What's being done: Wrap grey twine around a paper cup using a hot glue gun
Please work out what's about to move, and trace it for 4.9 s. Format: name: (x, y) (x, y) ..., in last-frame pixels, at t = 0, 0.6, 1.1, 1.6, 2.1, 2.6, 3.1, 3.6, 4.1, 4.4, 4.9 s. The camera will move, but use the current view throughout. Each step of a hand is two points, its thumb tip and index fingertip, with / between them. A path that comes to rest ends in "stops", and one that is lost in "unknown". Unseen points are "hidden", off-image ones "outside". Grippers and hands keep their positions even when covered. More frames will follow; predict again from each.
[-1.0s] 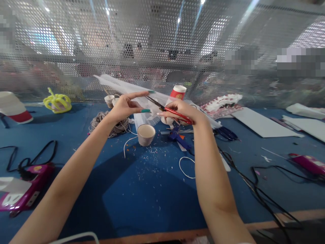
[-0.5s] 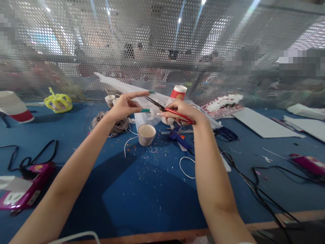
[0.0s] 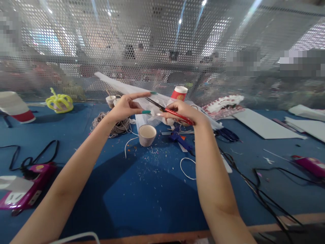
left hand: (146, 113)/(151, 94) (147, 114)/(151, 96) (148, 114)/(152, 96) (147, 115)/(153, 98) (147, 117)/(155, 99) (148, 117)/(155, 99) (147, 117)/(155, 95) (146, 117)/(155, 95) (146, 117)/(154, 95) (146, 118)/(156, 93) (147, 119)/(157, 92)

